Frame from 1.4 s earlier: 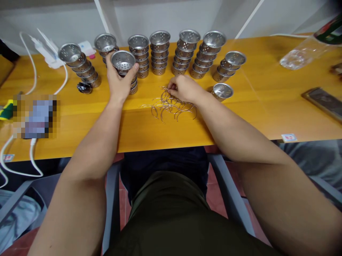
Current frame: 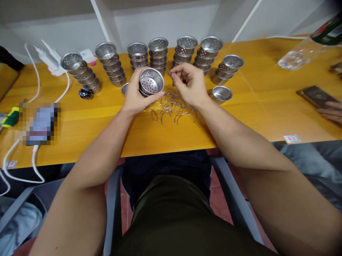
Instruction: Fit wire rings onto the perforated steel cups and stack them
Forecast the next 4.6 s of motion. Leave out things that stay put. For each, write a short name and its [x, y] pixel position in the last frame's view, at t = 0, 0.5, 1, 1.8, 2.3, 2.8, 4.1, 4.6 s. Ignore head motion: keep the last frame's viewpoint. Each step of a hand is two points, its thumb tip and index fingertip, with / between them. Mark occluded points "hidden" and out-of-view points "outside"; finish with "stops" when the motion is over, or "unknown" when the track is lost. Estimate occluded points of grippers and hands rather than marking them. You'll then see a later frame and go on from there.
perforated steel cup: [151, 82] [158, 88] [159, 85] [161, 90] [162, 92] [155, 89] [156, 86] [157, 86]
perforated steel cup: hidden hidden hidden [153, 99] [155, 100] [151, 100] [148, 95] [148, 96]
thin wire ring: [170, 75] [165, 79] [167, 77] [167, 83] [167, 85] [165, 92] [169, 79] [168, 77]
left hand: [160, 97]/[151, 70] [165, 108]/[158, 76] [163, 107]/[157, 73] [166, 117]/[161, 78] [169, 117]/[162, 84] [164, 107]/[158, 86] [167, 103]/[154, 74] [166, 103]/[155, 75]
right hand: [167, 73]/[165, 74] [159, 77]/[161, 79] [160, 76]/[163, 75] [160, 79]/[164, 80] [159, 76]/[163, 82] [168, 99]/[166, 93] [165, 85]/[166, 83] [166, 80]/[164, 78]

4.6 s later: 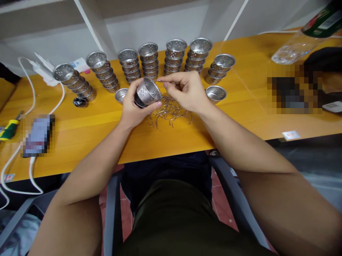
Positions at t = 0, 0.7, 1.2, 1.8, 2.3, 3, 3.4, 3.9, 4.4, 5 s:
perforated steel cup: [149, 92] [152, 97] [148, 96] [144, 94] [144, 93] [143, 91] [213, 32] [239, 91] stops
perforated steel cup: [141, 102] [145, 105] [143, 105] [139, 104] [139, 103] [139, 102] [142, 97] [135, 90] [134, 89] [138, 89]
thin wire ring: [159, 82] [159, 92] [156, 94] [155, 94] [154, 94] [150, 89] hidden hidden hidden hidden
left hand: [159, 108]/[147, 81] [165, 116]/[151, 88] [161, 111]/[148, 90] [157, 107]/[144, 90] [158, 106]/[145, 88] [155, 103]/[143, 81] [154, 105]/[139, 79] [146, 92]/[133, 81] [149, 96]/[135, 80] [152, 105]/[136, 78]
right hand: [157, 85]/[156, 83] [160, 88]/[155, 92] [154, 90]/[151, 93] [153, 99]/[157, 96] [152, 98]/[155, 97] [155, 105]/[146, 103] [217, 60]/[200, 64] [237, 100]/[236, 88] [177, 101]/[178, 101] [176, 99]/[173, 100]

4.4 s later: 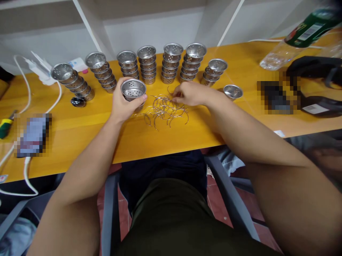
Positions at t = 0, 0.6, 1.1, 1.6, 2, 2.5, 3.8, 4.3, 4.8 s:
perforated steel cup: [133, 90] [137, 90] [140, 92] [142, 94] [143, 95] [145, 96] [145, 96] [143, 94] [262, 70]
thin wire ring: [173, 96] [170, 96] [169, 90] [151, 83] [149, 89] [149, 91] [152, 93] [146, 93] hidden
left hand: [148, 96]/[134, 81] [151, 106]/[135, 79] [152, 107]/[138, 82] [156, 108]/[144, 86] [160, 110]/[146, 85] [158, 111]/[147, 87] [158, 108]/[148, 88] [153, 108]/[144, 82] [153, 105]/[135, 80]
right hand: [174, 101]/[175, 102] [173, 100]/[170, 101] [168, 93]/[169, 89] [148, 88]/[148, 86] [146, 89]/[146, 89] [143, 88]/[145, 92] [150, 97]/[151, 91] [150, 106]/[144, 99] [251, 90]/[255, 75]

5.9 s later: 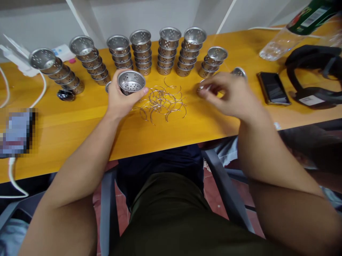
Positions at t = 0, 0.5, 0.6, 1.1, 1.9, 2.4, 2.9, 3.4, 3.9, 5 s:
perforated steel cup: [131, 83] [133, 84] [133, 85] [133, 84] [144, 86] [140, 89] [142, 89] [142, 88] [142, 87] [138, 86]
thin wire ring: hidden [174, 99] [173, 99] [166, 79] [148, 70] [149, 78] [147, 79] [145, 82] [146, 80] [145, 87]
left hand: [147, 92]/[130, 73] [149, 93]/[135, 76] [149, 94]/[135, 76] [151, 95]/[136, 76] [155, 104]/[143, 74] [154, 100]/[137, 79] [158, 107]/[141, 79] [155, 101]/[141, 77] [157, 107]/[144, 74] [145, 106]/[138, 75]
right hand: [201, 94]/[198, 91] [178, 102]/[178, 104] [176, 102]/[177, 104] [157, 82]/[164, 78] [145, 68]/[145, 71] [143, 83]/[148, 81] [141, 83]/[143, 80] [142, 84]/[141, 82] [140, 82]/[142, 81] [141, 95]/[147, 93]

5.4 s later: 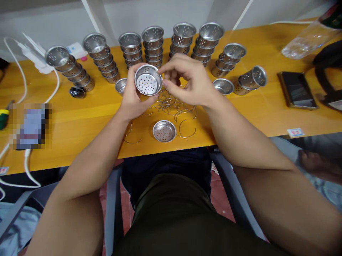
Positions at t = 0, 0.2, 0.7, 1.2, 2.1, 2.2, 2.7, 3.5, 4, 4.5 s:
perforated steel cup: [223, 87] [223, 87] [223, 87] [223, 87] [223, 87] [223, 87] [223, 87] [190, 75] [151, 81] [150, 80]
perforated steel cup: [148, 81] [147, 81] [149, 81] [168, 65] [262, 69] [261, 68] [264, 67] [266, 67] stops
left hand: [158, 101]/[145, 66] [161, 95]/[145, 66] [157, 103]/[148, 64] [162, 108]/[147, 63] [160, 101]/[153, 76] [160, 101]/[154, 77] [160, 101]/[155, 78] [167, 114]/[163, 72] [161, 96]/[147, 68] [160, 95]/[143, 68]
right hand: [156, 86]/[156, 76] [160, 87]/[155, 81] [159, 93]/[148, 77] [160, 88]/[164, 50] [240, 82]/[266, 55] [239, 82]/[263, 54] [240, 86]/[271, 50] [194, 91]/[185, 90] [185, 124]/[186, 124] [188, 129]/[190, 135]

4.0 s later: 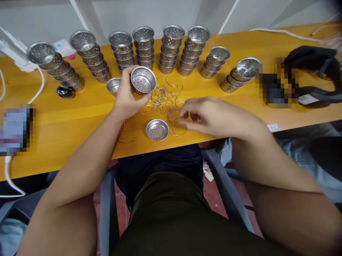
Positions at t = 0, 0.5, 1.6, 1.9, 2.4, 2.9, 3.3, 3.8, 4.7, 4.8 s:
perforated steel cup: [143, 81] [142, 80] [139, 85] [139, 79] [142, 85] [144, 87] [143, 88] [140, 88] [141, 86] [139, 84]
thin wire ring: [179, 127] [178, 127] [155, 68] [157, 67] [151, 74] [151, 76] [150, 79] [150, 88] [151, 81] [149, 80]
left hand: [154, 96]/[139, 69] [152, 95]/[135, 69] [153, 99]/[136, 73] [152, 96]/[134, 66] [156, 100]/[141, 74] [155, 107]/[142, 74] [156, 109]/[144, 76] [151, 103]/[145, 81] [153, 104]/[141, 76] [154, 98]/[139, 73]
right hand: [177, 122]/[178, 123] [181, 128]/[182, 133] [153, 67]/[153, 69] [156, 63]/[153, 65] [147, 76]/[143, 75] [146, 76]/[144, 77] [145, 78]/[142, 77] [145, 90]/[149, 91] [145, 86]/[149, 81] [148, 86]/[149, 83]

